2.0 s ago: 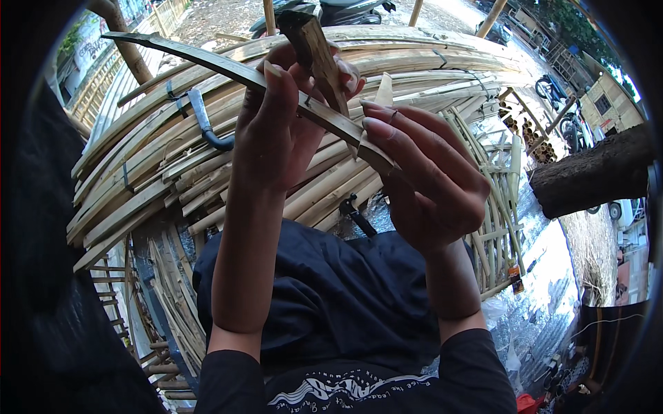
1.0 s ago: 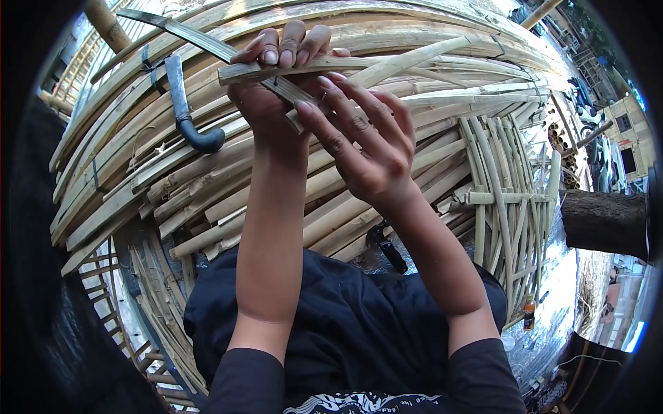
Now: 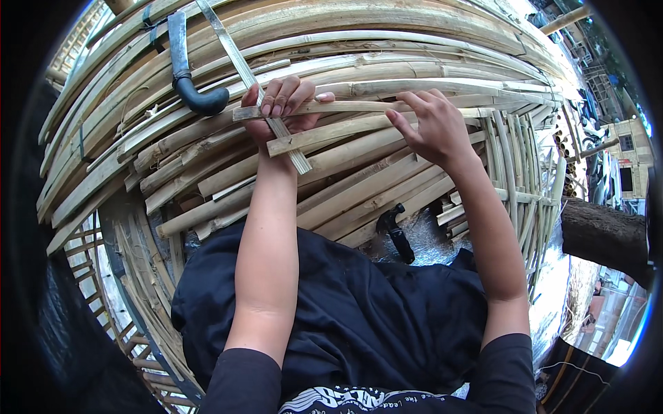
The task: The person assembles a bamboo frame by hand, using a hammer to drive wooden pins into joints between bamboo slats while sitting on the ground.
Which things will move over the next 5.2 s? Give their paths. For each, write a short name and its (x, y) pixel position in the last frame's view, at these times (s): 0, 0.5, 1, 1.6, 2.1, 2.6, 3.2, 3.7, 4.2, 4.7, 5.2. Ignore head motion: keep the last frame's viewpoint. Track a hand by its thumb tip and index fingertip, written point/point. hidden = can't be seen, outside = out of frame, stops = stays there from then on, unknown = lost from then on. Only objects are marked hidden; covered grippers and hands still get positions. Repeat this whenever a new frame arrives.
bamboo frame of three joined slats: (337, 126) (333, 140) (338, 163) (370, 146) (348, 150) (337, 150) (335, 154) (335, 158) (330, 155) (330, 155) (342, 164)
left hand: (254, 85)/(258, 115) (215, 75)/(229, 114) (268, 70)/(269, 115) (295, 75)/(350, 86) (287, 127)/(293, 133) (290, 144)/(291, 126) (278, 131)/(277, 128) (276, 78)/(271, 88) (281, 84)/(272, 105) (280, 81)/(278, 95) (273, 79)/(276, 92)
right hand: (389, 113)/(403, 96) (409, 146)/(414, 127) (410, 193)/(424, 180) (423, 192)/(439, 186) (381, 188)/(406, 175) (392, 175)/(409, 174) (396, 164)/(410, 166) (399, 161)/(413, 164) (397, 160)/(412, 163) (396, 158)/(412, 161) (422, 155)/(433, 136)

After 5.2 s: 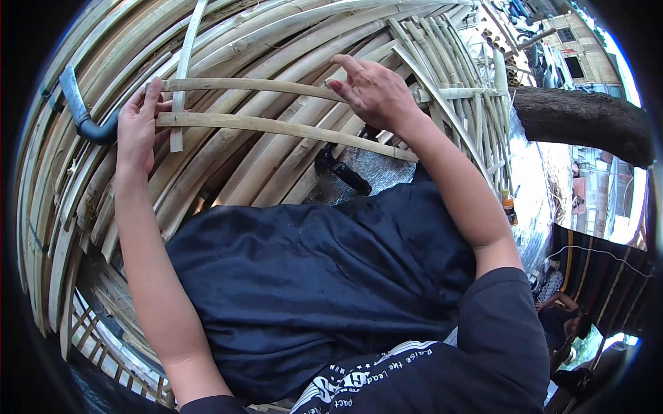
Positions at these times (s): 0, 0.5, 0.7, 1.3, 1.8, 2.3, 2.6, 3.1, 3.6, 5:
bamboo frame of three joined slats: (254, 123) (259, 121) (259, 122) (259, 116) (249, 110) (244, 110) (244, 110) (231, 105) (222, 103) (224, 110)
black claw hammer: (343, 172) (343, 172) (340, 171) (327, 200) (313, 82) (277, 72) (274, 71) (216, 55) (211, 69) (233, 73)
left hand: (159, 76)/(168, 87) (165, 74)/(172, 86) (165, 74)/(172, 86) (168, 67)/(180, 76) (162, 60)/(171, 71) (160, 64)/(157, 83) (165, 59)/(165, 81) (168, 57)/(169, 79) (167, 61)/(168, 81) (160, 63)/(169, 83)
right hand: (333, 82)/(341, 61) (365, 188)/(381, 172) (347, 186)/(357, 162) (351, 206)/(333, 188) (321, 98)/(337, 79) (291, 80)/(302, 67) (284, 79)/(299, 66) (216, 87)/(228, 69) (214, 92)/(229, 79) (234, 89)/(247, 77)

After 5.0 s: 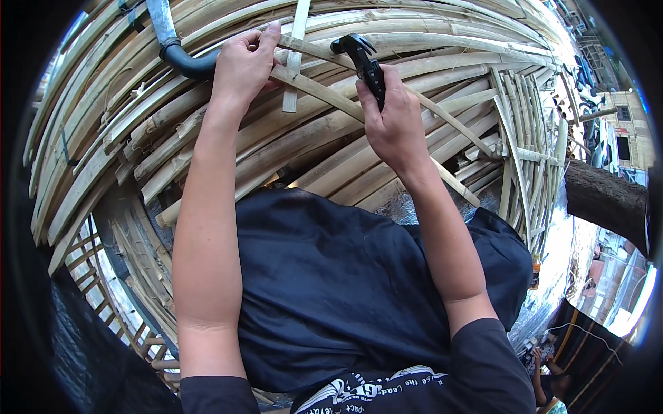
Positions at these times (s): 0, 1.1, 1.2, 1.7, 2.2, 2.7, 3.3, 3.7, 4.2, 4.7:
bamboo frame of three joined slats: (331, 97) (320, 90) (318, 90) (319, 88) (318, 87) (330, 96) (325, 86) (337, 97) (336, 94) (324, 77)
black claw hammer: (366, 67) (339, 66) (338, 64) (340, 54) (335, 58) (374, 47) (347, 59) (412, 60) (425, 79) (445, 49)
left hand: (282, 23)/(279, 47) (287, 24)/(277, 51) (285, 24)/(275, 52) (282, 24)/(276, 54) (283, 27)/(279, 51) (283, 27)/(280, 49) (281, 19)/(289, 42) (278, 26)/(279, 48) (265, 19)/(275, 38) (255, 30)/(267, 33)
right hand: (357, 82)/(370, 75) (338, 83)/(352, 77) (338, 80)/(352, 73) (340, 75)/(357, 68) (338, 72)/(356, 71) (360, 71)/(377, 73) (347, 73)/(363, 73) (395, 82)/(423, 76) (422, 94)/(438, 87) (439, 63)/(455, 55)

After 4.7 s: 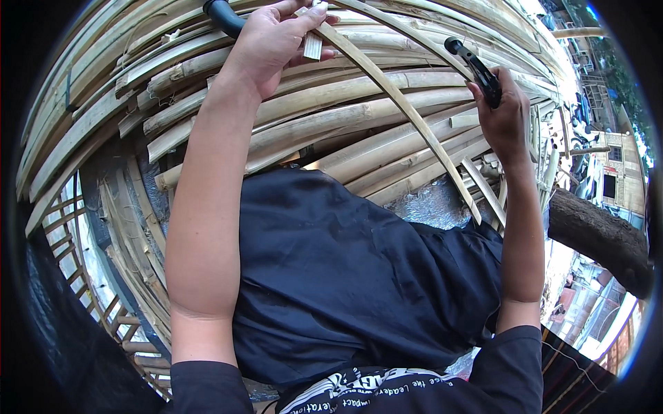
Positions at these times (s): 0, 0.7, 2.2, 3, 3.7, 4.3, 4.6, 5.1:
bamboo frame of three joined slats: (371, 68) (361, 80) (361, 90) (355, 98) (352, 93) (350, 93) (352, 92) (347, 88)
black claw hammer: (479, 70) (449, 52) (450, 63) (441, 54) (425, 34) (436, 29) (395, 29) (408, 34)
left hand: (323, 7)/(328, 13) (330, 25)/(328, 24) (315, 8)/(297, 15) (306, 18)/(286, 50) (305, 19)/(296, 52) (297, 26)/(290, 48) (301, 21)/(302, 49) (304, 26)/(296, 43)
right hand: (471, 81)/(486, 78) (461, 59)/(461, 47) (467, 70)/(465, 56) (454, 54)/(457, 44) (441, 34)/(445, 34) (428, 31)/(442, 33) (388, 34)/(405, 32) (396, 45)/(399, 31)

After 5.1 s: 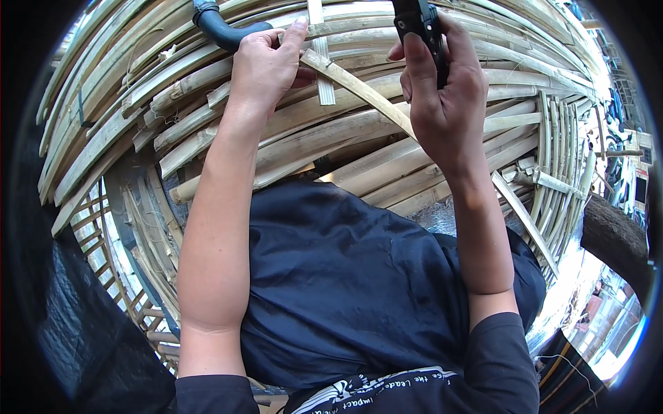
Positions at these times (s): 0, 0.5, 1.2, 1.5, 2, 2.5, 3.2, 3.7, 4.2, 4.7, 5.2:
bamboo frame of three joined slats: (363, 90) (350, 81) (353, 74) (355, 75) (357, 61) (401, 41) hidden hidden hidden (552, 407) (546, 384)
black claw hammer: (418, 26) (365, 37) (370, 25) (381, 24) (406, 30) (463, 4) hidden hidden (599, 367) (577, 346) (547, 323)
left hand: (306, 25)/(303, 43) (304, 22)/(305, 43) (303, 19)/(315, 41) (296, 19)/(313, 42) (296, 13)/(309, 23) outside unknown
right hand: (404, 41)/(409, 23) (374, 46)/(391, 45) (362, 38)/(382, 44) (365, 34)/(383, 42) (353, 51)/(387, 35) outside unknown

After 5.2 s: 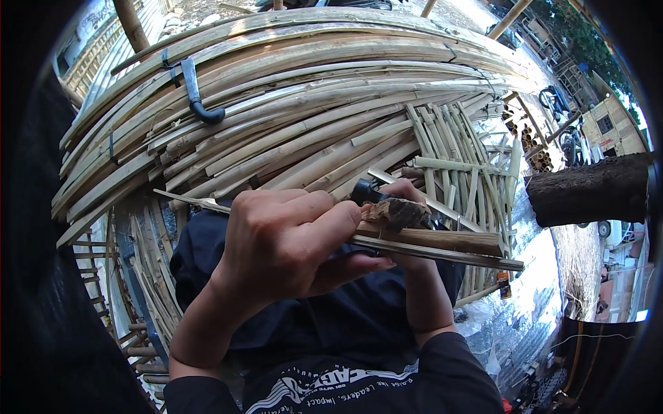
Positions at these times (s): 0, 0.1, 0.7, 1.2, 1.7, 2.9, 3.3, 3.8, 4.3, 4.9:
bamboo frame of three joined slats: (404, 236) (401, 240) (363, 253) (314, 281) (272, 312) (288, 245) (233, 112) (264, 93) (238, 203) (190, 291)
black claw hammer: (377, 197) (377, 199) (375, 206) (333, 233) (278, 221) (282, 192) (296, 183) (368, 142) (345, 171) (277, 216)
left hand: (385, 266)/(344, 224) (385, 271)/(341, 230) (351, 294)/(324, 257) (303, 326)/(264, 287) (252, 336)/(220, 303) (250, 299)/(226, 223) (180, 150)/(193, 136) (136, 92)/(162, 125) (199, 277)/(202, 202) (83, 314)/(158, 237)
right hand: (369, 225)/(380, 196) (364, 230)/(380, 199) (347, 227)/(348, 213) (319, 260)/(317, 237) (275, 283)/(271, 223) (275, 225)/(260, 195) (263, 205)/(272, 182) (338, 170)/(342, 156) (329, 196)/(330, 198) (270, 257)/(262, 237)

